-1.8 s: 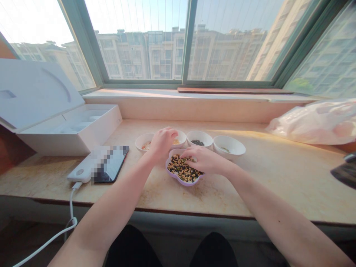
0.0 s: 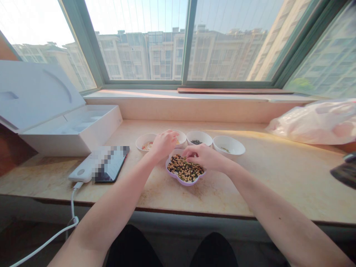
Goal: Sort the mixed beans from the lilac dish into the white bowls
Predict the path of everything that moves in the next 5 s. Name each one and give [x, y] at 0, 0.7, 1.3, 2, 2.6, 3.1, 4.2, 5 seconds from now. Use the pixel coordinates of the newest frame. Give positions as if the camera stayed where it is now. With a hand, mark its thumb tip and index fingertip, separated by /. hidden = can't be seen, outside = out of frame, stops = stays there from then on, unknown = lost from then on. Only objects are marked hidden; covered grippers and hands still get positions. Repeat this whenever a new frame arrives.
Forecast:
yellow bean: hidden hidden hidden hidden [185, 158] [188, 141] hidden hidden
left hand: [174, 139]/[179, 138] [180, 142]/[186, 146] [189, 144]/[191, 146] [169, 135]/[171, 139] [171, 136]/[173, 136] [184, 141]/[188, 142] [173, 135]/[173, 138] [178, 139]/[181, 138]
right hand: [187, 161]/[183, 160] [201, 131]/[201, 131] [188, 143]/[192, 139] [189, 166]/[185, 169] [191, 159]/[185, 162] [188, 146]/[187, 141] [186, 170]/[185, 166] unknown

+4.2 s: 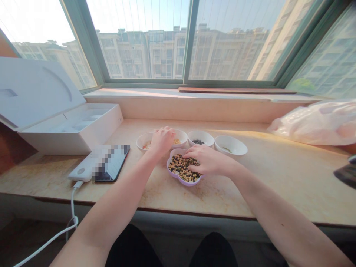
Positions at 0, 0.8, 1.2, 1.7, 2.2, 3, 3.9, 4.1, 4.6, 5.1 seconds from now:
yellow bean: hidden hidden [185, 166] [184, 165] [192, 140] hidden hidden hidden hidden hidden
black bean: hidden hidden hidden hidden hidden hidden [182, 166] [182, 163] [189, 143] hidden
left hand: [174, 134]/[173, 137] [178, 138]/[182, 137] [179, 139]/[182, 138] [173, 135]/[178, 133] [194, 144]/[196, 142] [172, 134]/[176, 133] [176, 138]/[181, 137] [176, 138]/[181, 137] [180, 141]/[184, 143] [192, 173]/[195, 171]

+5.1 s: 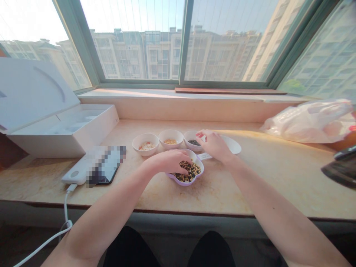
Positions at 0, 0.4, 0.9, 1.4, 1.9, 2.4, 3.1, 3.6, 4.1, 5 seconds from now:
yellow bean: hidden [190, 166] [186, 150] hidden hidden hidden hidden hidden hidden hidden
yellow bean: hidden hidden hidden hidden [180, 167] [180, 165] [185, 142] hidden hidden hidden
left hand: [188, 172]/[191, 171] [188, 167]/[190, 172] [185, 152]/[185, 155] [172, 137]/[172, 141] [172, 140]/[171, 146] [174, 141]/[176, 146] [184, 142]/[185, 146] [171, 138]/[172, 141] [171, 138]/[174, 136] [175, 140]/[179, 138]
right hand: [197, 138]/[195, 138] [194, 140]/[193, 141] [193, 141]/[191, 142] [180, 176]/[173, 168] [181, 168]/[179, 172] [181, 163]/[180, 166] [182, 145]/[182, 151] [186, 170]/[179, 172] [184, 166]/[178, 170] [182, 163]/[180, 160]

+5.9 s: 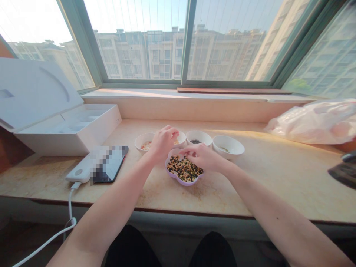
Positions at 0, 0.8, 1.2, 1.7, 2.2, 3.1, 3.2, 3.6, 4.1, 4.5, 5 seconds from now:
left hand: [178, 134]/[179, 137] [173, 134]/[173, 141] [172, 137]/[172, 143] [174, 138]/[173, 141] [190, 145]/[193, 144] [174, 137]/[173, 143] [174, 137]/[174, 142] [174, 137]/[175, 141] [174, 137]/[175, 141] [182, 139]/[184, 143] [186, 141]/[188, 144]
right hand: [187, 156]/[179, 156] [186, 168]/[178, 168] [187, 165]/[177, 164] [185, 153]/[178, 148] [189, 141]/[189, 132] [185, 170]/[177, 170] [185, 170]/[178, 172] [186, 168]/[178, 172] [186, 167]/[179, 168] [184, 151]/[182, 150] [187, 141]/[189, 141]

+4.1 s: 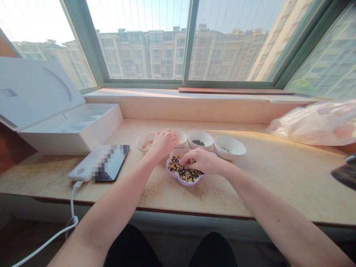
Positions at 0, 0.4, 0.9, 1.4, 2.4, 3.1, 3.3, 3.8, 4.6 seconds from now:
left hand: [175, 137]/[176, 141] [183, 139]/[186, 143] [187, 141]/[190, 144] [174, 136]/[175, 140] [187, 142]/[191, 142] [189, 143]/[191, 143] [186, 152]/[189, 156] [195, 176]/[196, 168] [193, 168]/[194, 170]
right hand: [187, 167]/[180, 168] [185, 151]/[183, 150] [189, 141]/[190, 141] [198, 164]/[190, 167] [186, 147]/[186, 151] [190, 139]/[191, 147] [199, 136]/[199, 139] [204, 137]/[201, 139] [199, 139]/[198, 141]

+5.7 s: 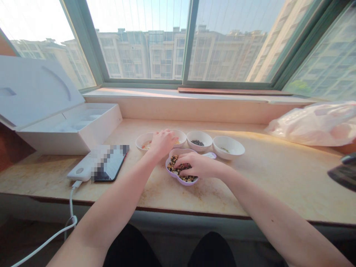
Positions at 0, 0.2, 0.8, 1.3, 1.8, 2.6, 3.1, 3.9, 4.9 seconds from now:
black bean: hidden hidden [179, 170] [179, 160] [198, 136] hidden hidden hidden hidden
yellow bean: hidden hidden hidden hidden hidden [186, 164] [184, 144] hidden hidden
right hand: [181, 175]/[174, 175] [181, 173]/[177, 174] [181, 170]/[179, 174] [181, 161]/[177, 164] [200, 138]/[195, 135] [195, 139]/[193, 137] [195, 138]/[192, 136] unknown

